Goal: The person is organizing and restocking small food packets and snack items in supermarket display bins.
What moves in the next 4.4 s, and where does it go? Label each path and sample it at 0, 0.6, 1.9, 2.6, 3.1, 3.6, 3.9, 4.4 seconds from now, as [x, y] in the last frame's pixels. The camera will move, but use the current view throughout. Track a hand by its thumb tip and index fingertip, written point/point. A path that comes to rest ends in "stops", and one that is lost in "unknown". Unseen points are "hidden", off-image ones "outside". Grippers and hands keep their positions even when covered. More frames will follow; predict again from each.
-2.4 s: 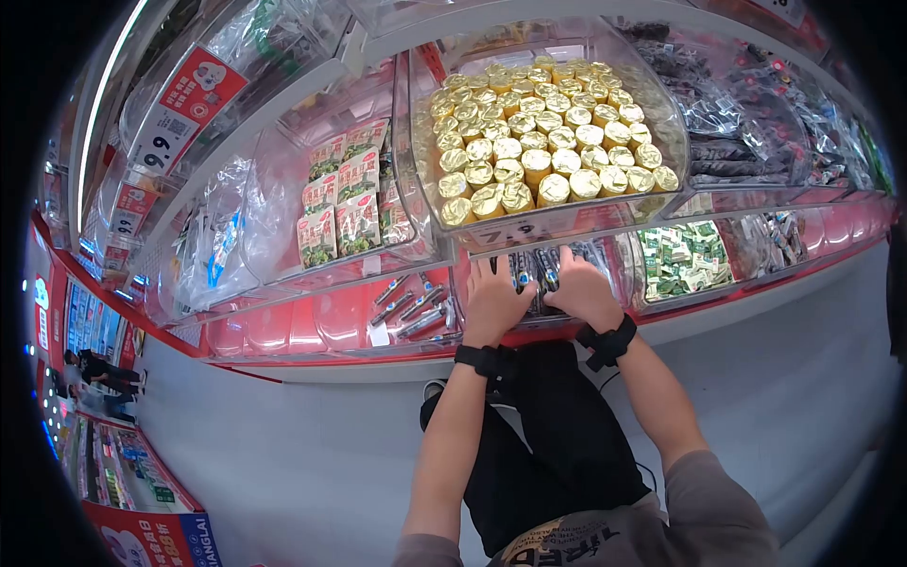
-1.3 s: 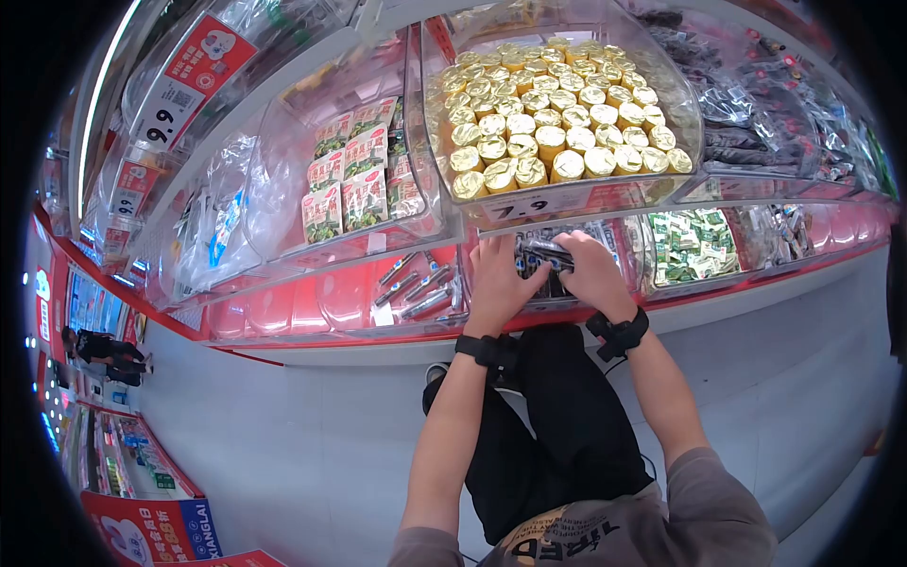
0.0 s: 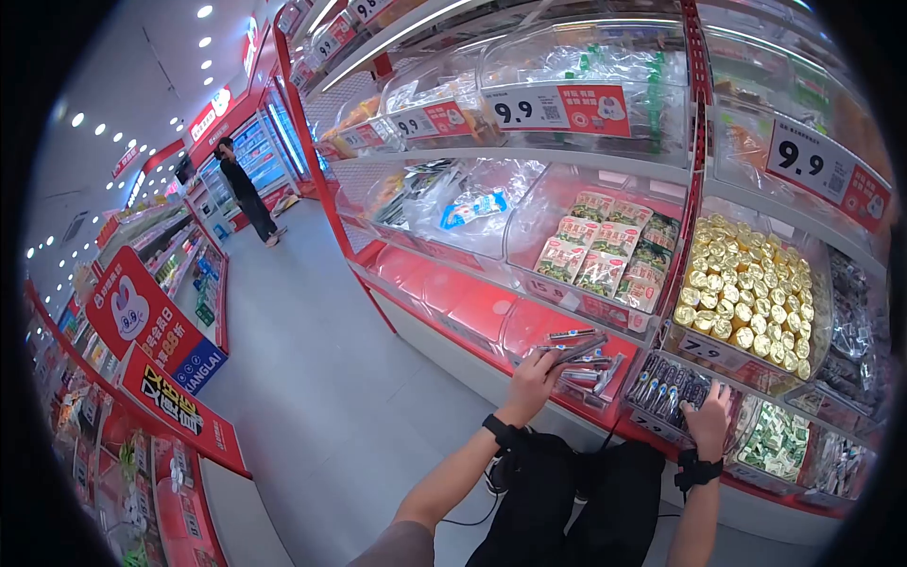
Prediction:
right hand: [685, 409]/[717, 383] [700, 412]/[722, 388] [700, 411]/[717, 398] [698, 413]/[716, 398] [688, 418]/[710, 412] [694, 421]/[708, 419] [688, 419]/[706, 418] [698, 416]/[712, 407]

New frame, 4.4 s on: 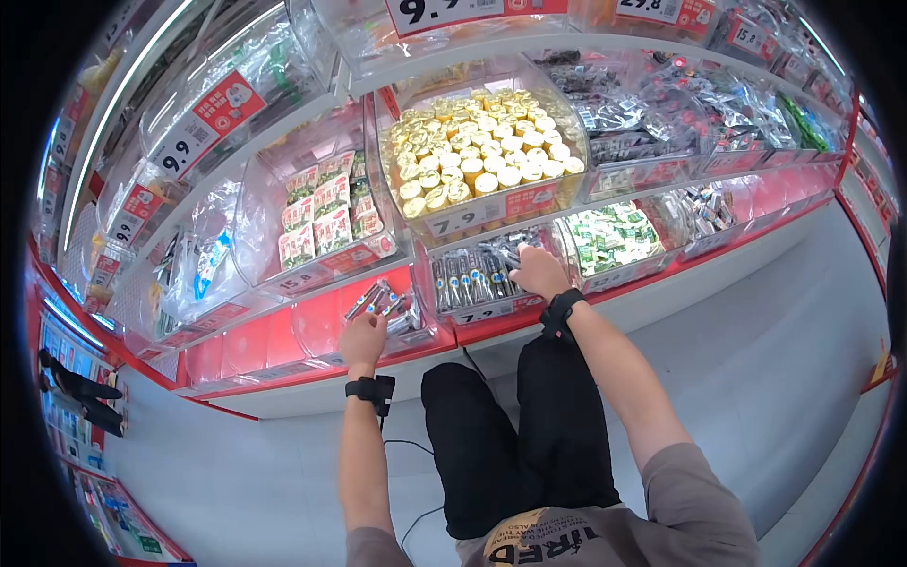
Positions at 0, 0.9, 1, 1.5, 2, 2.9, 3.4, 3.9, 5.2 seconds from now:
bunch of dark snack stick packets: [374, 301] [360, 328] [360, 328] hidden hidden hidden hidden hidden hidden
dark snack stick packet with blue label: [509, 259] [468, 324] [446, 322] [371, 307] [392, 295] hidden hidden hidden hidden
left hand: [381, 315]/[377, 322] [462, 351]/[449, 342] [441, 346]/[431, 338] [378, 321]/[365, 315] [396, 301]/[388, 294] [474, 281]/[452, 254] [473, 283]/[454, 260] [482, 287]/[466, 256] [476, 286]/[453, 267]
right hand: [515, 275]/[524, 259] [493, 337]/[498, 299] [504, 315]/[511, 282] [498, 299]/[500, 282] [512, 285]/[512, 276] [503, 282]/[504, 263] [501, 283]/[511, 264] [505, 277]/[511, 269] [506, 277]/[514, 275]

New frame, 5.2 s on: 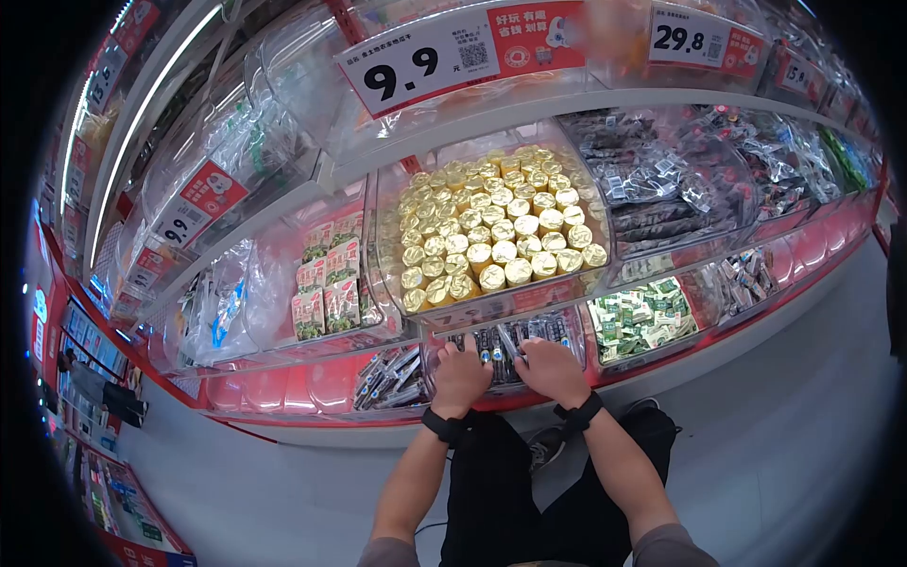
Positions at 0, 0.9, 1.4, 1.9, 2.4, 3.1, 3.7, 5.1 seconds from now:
bunch of dark snack stick packets: [507, 344] [504, 343] [507, 344] [501, 344] [494, 359] [378, 397] hidden hidden
left hand: [489, 363]/[466, 341] [506, 360]/[478, 345] [506, 360]/[486, 345] [507, 355]/[493, 338] [505, 368]/[494, 350] [399, 379]/[387, 379] [449, 386]/[448, 367] [493, 373]/[457, 336]
right hand: [519, 360]/[528, 357] [512, 364]/[527, 360] [517, 365]/[524, 355] [510, 368]/[521, 359] [501, 382]/[514, 361] [502, 376]/[524, 369] stops

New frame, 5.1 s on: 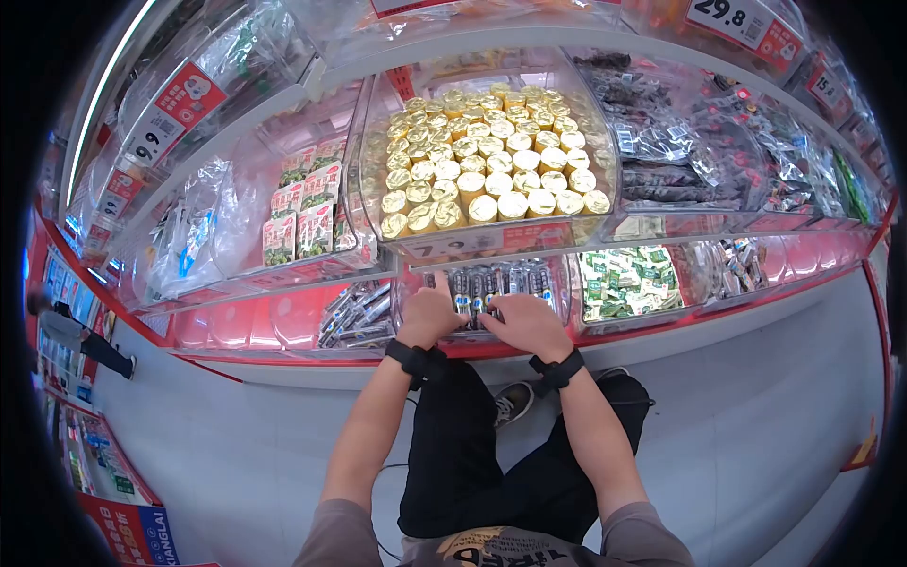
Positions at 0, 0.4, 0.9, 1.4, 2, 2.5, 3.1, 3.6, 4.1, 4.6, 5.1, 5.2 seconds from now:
bunch of dark snack stick packets: hidden hidden hidden hidden hidden [369, 332] [361, 314] hidden hidden hidden hidden hidden
left hand: [469, 319]/[434, 276] [471, 316]/[433, 270] [465, 321]/[436, 274] [462, 318]/[443, 271] [456, 319]/[454, 272] [365, 358]/[362, 319] [378, 317]/[377, 308] [488, 294]/[477, 270] unknown

